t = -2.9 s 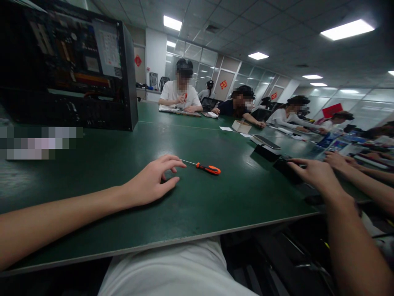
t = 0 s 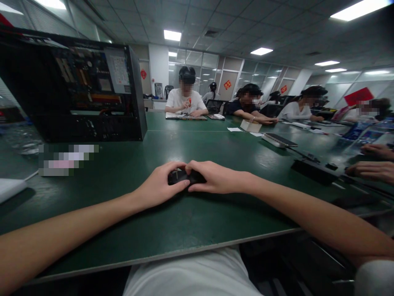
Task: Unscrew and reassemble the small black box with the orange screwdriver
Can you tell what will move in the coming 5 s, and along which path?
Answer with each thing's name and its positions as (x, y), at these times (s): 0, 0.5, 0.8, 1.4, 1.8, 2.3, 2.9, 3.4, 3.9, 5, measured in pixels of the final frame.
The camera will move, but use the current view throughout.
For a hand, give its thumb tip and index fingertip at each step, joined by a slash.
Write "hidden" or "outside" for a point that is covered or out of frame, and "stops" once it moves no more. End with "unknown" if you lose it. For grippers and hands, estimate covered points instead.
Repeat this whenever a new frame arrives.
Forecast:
orange and black screwdriver: (215, 172) (213, 173) (217, 164) (206, 140) (203, 145) stops
small black box with green circuit board: (187, 178) (192, 181) (192, 183) (191, 186) stops
flat black box lid: (185, 173) (192, 176) (192, 178) (191, 181) stops
left hand: (189, 182)/(191, 170) (191, 184)/(194, 174) (196, 186)/(196, 176) (195, 190)/(198, 178) (195, 189)/(197, 178) (196, 190)/(197, 178) (196, 190)/(197, 178) (196, 190)/(198, 178) (197, 190)/(198, 178) (192, 195)/(193, 179)
right hand: (190, 191)/(187, 178) (215, 176)/(210, 171) (219, 171)/(214, 168) (201, 140)/(202, 139) (196, 144)/(198, 143) (197, 143)/(198, 143) (202, 141)/(199, 144) (202, 142)/(200, 144) (203, 142)/(199, 143) (201, 149)/(196, 143)

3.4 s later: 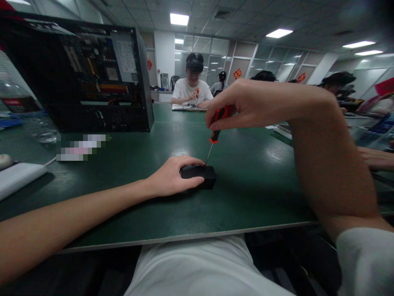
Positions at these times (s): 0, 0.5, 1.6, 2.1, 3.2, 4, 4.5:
orange and black screwdriver: (216, 133) (217, 132) (214, 134) (206, 142) (206, 141) (208, 146) (209, 145)
left hand: (204, 180)/(206, 168) (205, 180)/(206, 169) (200, 184)/(201, 169) (202, 184)/(203, 171) (202, 184)/(202, 169) (201, 178)/(201, 158) (187, 184)/(197, 170)
right hand: (213, 129)/(210, 132) (214, 129)/(210, 131) (211, 137)/(206, 131) (205, 146)/(198, 143) (204, 140)/(198, 137) (210, 149)/(194, 145) (206, 147)/(189, 143)

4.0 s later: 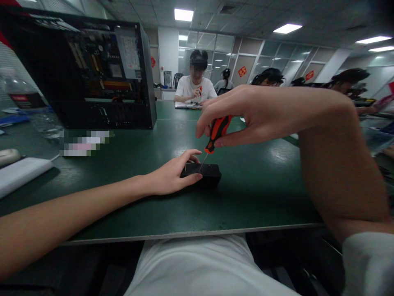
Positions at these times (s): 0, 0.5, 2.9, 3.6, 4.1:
orange and black screwdriver: (212, 142) (213, 141) (245, 151) stops
small black box with green circuit board: (203, 175) (203, 176) (195, 177) stops
flat black box lid: (203, 169) (203, 170) (195, 173) stops
left hand: (203, 176)/(204, 156) (189, 182)/(199, 168) (203, 185)/(205, 173) stops
right hand: (214, 146)/(197, 142) (210, 144)/(193, 140) (245, 158)/(246, 160) (245, 160)/(241, 167) (245, 160)/(242, 167)

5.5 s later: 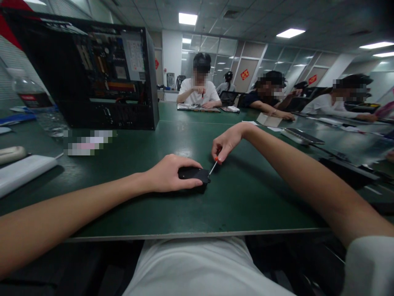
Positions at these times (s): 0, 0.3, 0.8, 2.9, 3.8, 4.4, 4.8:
orange and black screwdriver: (218, 159) (226, 155) (223, 161) (217, 168) stops
right hand: (220, 164)/(223, 166) (222, 168)/(230, 162) (217, 173)/(226, 165) (211, 176)/(220, 175) stops

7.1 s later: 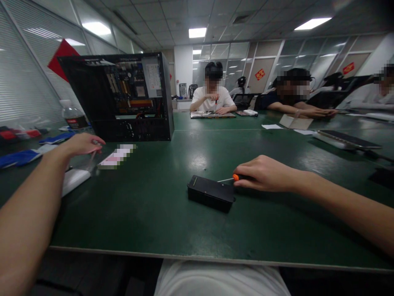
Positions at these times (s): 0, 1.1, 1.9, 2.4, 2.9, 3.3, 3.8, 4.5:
orange and black screwdriver: (239, 178) (234, 175) (229, 176) (231, 177) (234, 179) (234, 179) (233, 192) (232, 212)
small black box with green circuit board: (211, 196) (211, 196) (211, 196) (227, 167) (333, 143) (336, 146) (343, 153) (343, 153)
flat black box lid: (212, 187) (207, 166) (188, 163) (189, 164) (195, 164) (202, 165) (220, 176) (338, 118)
left hand: (100, 149)/(103, 146) (205, 165)/(207, 166) (192, 154)/(189, 166) (194, 158)/(190, 169) (194, 167)/(193, 163) (196, 167)/(199, 162) (209, 173)/(207, 171) (212, 197)/(216, 201)
right hand: (235, 185)/(239, 182) (232, 183)/(233, 180) (222, 184)/(217, 169) (227, 167)/(220, 148) (322, 140)/(339, 141) unknown

